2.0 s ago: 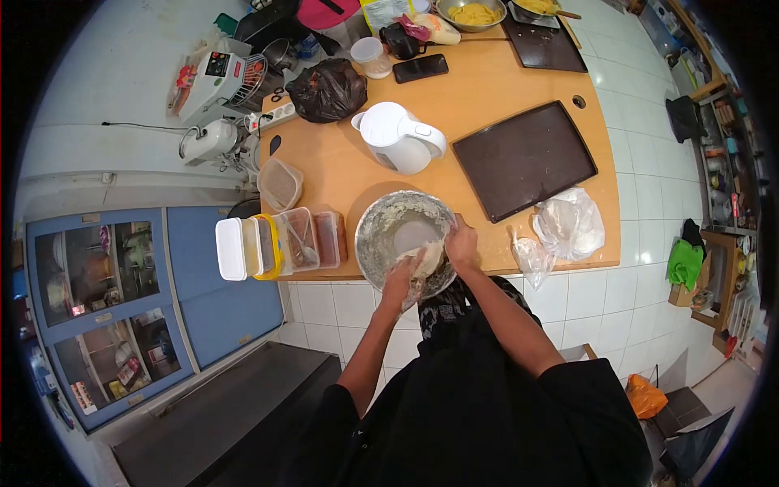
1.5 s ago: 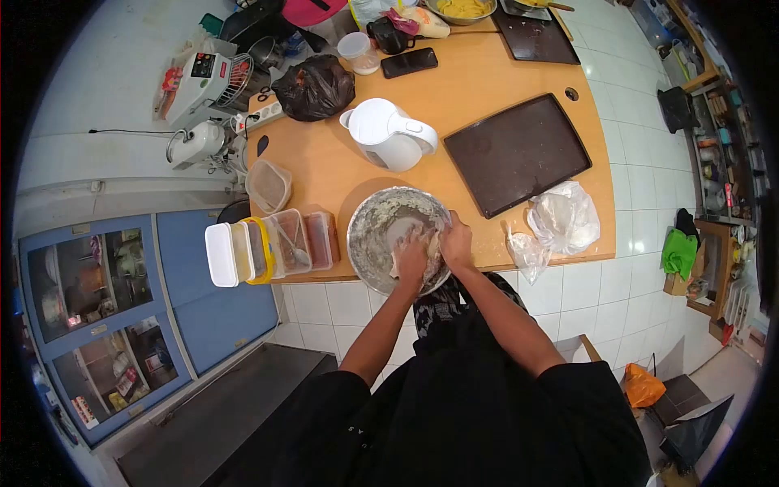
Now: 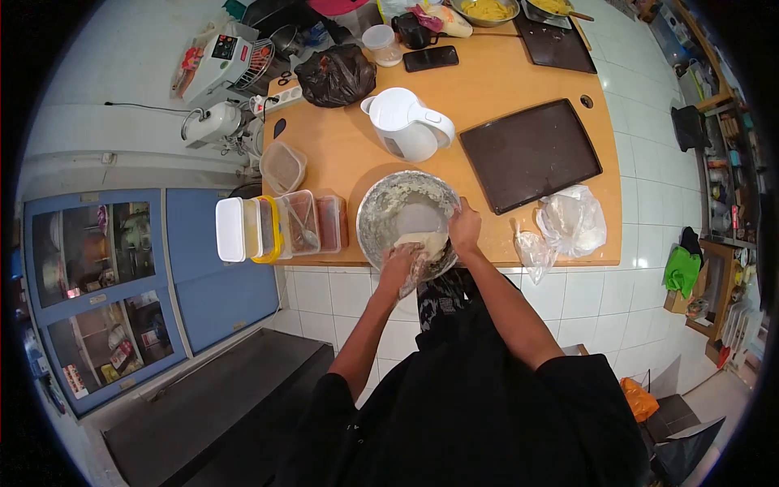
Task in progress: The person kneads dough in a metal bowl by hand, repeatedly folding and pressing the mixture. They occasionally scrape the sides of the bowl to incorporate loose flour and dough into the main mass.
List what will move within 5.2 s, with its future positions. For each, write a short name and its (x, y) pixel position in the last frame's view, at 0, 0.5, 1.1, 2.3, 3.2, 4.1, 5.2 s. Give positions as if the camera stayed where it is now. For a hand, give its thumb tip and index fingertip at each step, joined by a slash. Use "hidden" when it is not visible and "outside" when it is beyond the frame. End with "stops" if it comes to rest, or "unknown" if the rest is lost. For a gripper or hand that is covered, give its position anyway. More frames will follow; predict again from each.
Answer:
lump of dough: (421, 247) (435, 245) (434, 233) (432, 243) (433, 234) (424, 229) (428, 241)
left hand: (420, 262)/(422, 249) (433, 237)/(423, 223) (423, 208)/(422, 211) (424, 234)/(423, 230) (430, 209)/(429, 209) (422, 213)/(420, 211) (436, 215)/(435, 217)
right hand: (455, 208)/(457, 202) (457, 205)/(459, 200) (457, 204)/(461, 203) (455, 203)/(460, 200) (455, 204)/(459, 202) (454, 202)/(460, 198) (449, 195)/(450, 187)

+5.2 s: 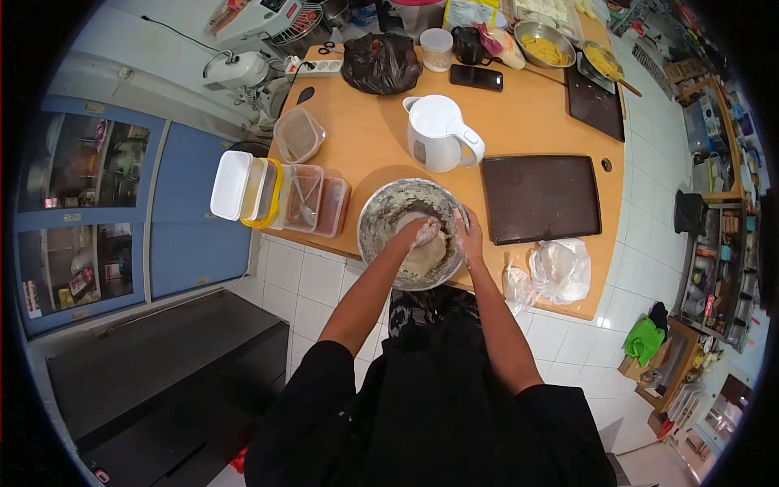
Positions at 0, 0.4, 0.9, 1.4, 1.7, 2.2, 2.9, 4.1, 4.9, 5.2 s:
left hand: (439, 228)/(436, 230) (444, 250)/(446, 239) (429, 247)/(426, 232) (434, 229)/(431, 227) (423, 201)/(424, 209) (438, 261)/(443, 240) (431, 244)/(434, 232) (434, 259)/(434, 243) (433, 243)/(430, 238) (446, 253)/(441, 243)

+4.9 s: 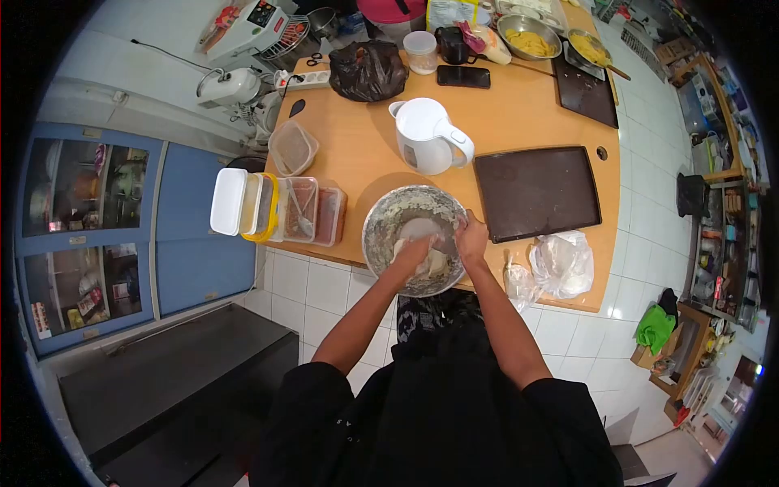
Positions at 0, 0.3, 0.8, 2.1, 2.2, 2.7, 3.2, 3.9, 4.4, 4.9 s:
metal mixing bowl: (416, 241) (415, 242) (413, 240) (423, 237) (425, 236) (433, 231) stops
lump of dough: (424, 259) (410, 259) (411, 249) (436, 248) (437, 251) (441, 243) (442, 249) (436, 249) (425, 254) (418, 249)
left hand: (431, 245)/(428, 241) (444, 255)/(439, 245) (441, 231)/(436, 232) (458, 224)/(452, 221) (459, 234)/(458, 229) (425, 261)/(433, 247) (461, 231)/(459, 227) (432, 230)/(426, 223) (441, 267)/(448, 262) (428, 256)/(439, 246)
right hand: (461, 218)/(464, 215) (459, 217)/(462, 216) (454, 213)/(457, 209) (475, 224)/(472, 220) (478, 221)/(475, 217) (482, 209)/(480, 208) (477, 205)/(477, 206) (477, 200)/(478, 197) (484, 217)/(485, 215) (481, 221)/(481, 218)

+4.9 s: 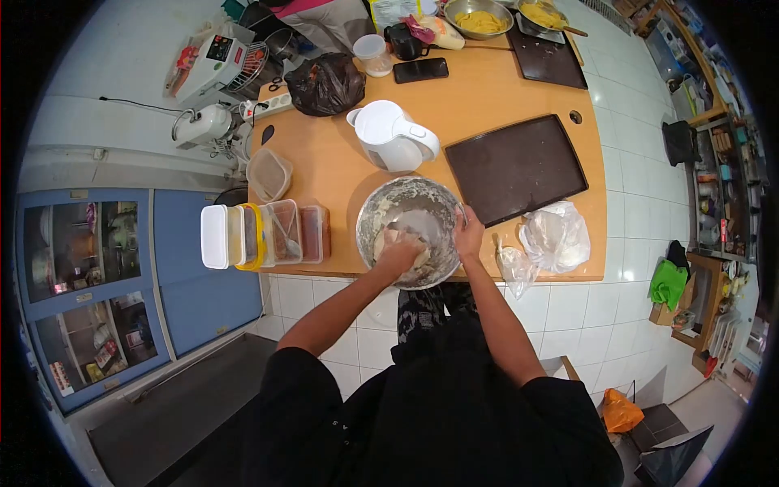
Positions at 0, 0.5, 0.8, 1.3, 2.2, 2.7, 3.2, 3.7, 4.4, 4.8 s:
lump of dough: (403, 250) (407, 240) (410, 235) (407, 235) (402, 252) (416, 243) (405, 248) (404, 248) (407, 252) (412, 246)
left hand: (414, 255)/(424, 243) (418, 234)/(424, 226) (413, 210)/(405, 210) (432, 218)/(424, 212) (416, 259)/(423, 251) (424, 228)/(434, 218) (389, 270)/(396, 265) (399, 271)/(396, 270) (421, 239)/(423, 231) (420, 218)/(417, 220)
right hand: (459, 211)/(459, 207) (457, 215)/(456, 210) (456, 213)/(456, 211) (455, 216)/(455, 213) (460, 216)/(459, 212) (459, 217)/(458, 216) (453, 222)/(453, 218) (453, 222)/(453, 219) (451, 227)/(452, 223) (452, 227)/(453, 227)

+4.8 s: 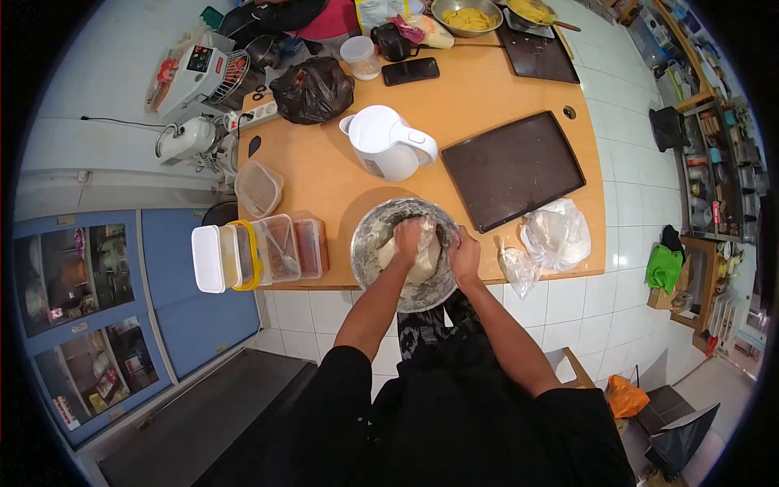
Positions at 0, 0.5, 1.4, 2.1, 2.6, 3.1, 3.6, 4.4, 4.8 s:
lump of dough: (413, 253) (404, 262) (408, 279) (404, 275) (400, 272) (401, 260) (395, 257) (400, 273) (401, 278)
left hand: (419, 225)/(416, 226) (415, 273)/(415, 261) (398, 275)/(392, 255) (417, 266)/(412, 257) (434, 271)/(428, 254) (417, 236)/(416, 232) (429, 237)/(427, 230) (413, 293)/(412, 278) (412, 270)/(400, 272)

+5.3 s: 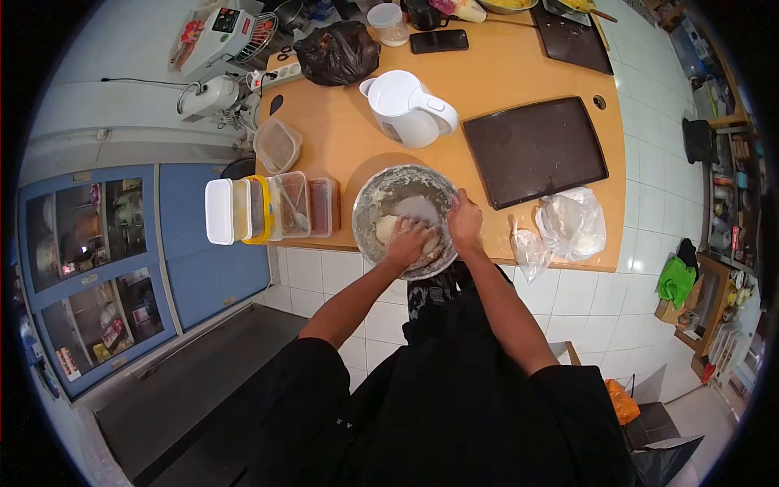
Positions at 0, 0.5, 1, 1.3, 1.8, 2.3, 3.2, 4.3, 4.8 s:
lump of dough: (403, 236) (408, 224) (407, 234) (410, 237) (416, 241) (417, 236) (420, 235) (417, 230) (413, 240)
left hand: (431, 245)/(434, 228) (424, 199)/(420, 203) (432, 247)/(433, 229) (408, 259)/(411, 245) (421, 246)/(424, 233) (413, 214)/(412, 208) (414, 223)/(402, 223) (441, 223)/(442, 202) (415, 235)/(411, 229)
right hand: (454, 200)/(457, 196) (453, 198)/(457, 195) (454, 188)/(458, 186) (450, 182)/(452, 178) (455, 209)/(463, 197) (450, 211)/(452, 204) (451, 182)/(452, 178) (450, 180)/(453, 176) (446, 188)/(450, 186)

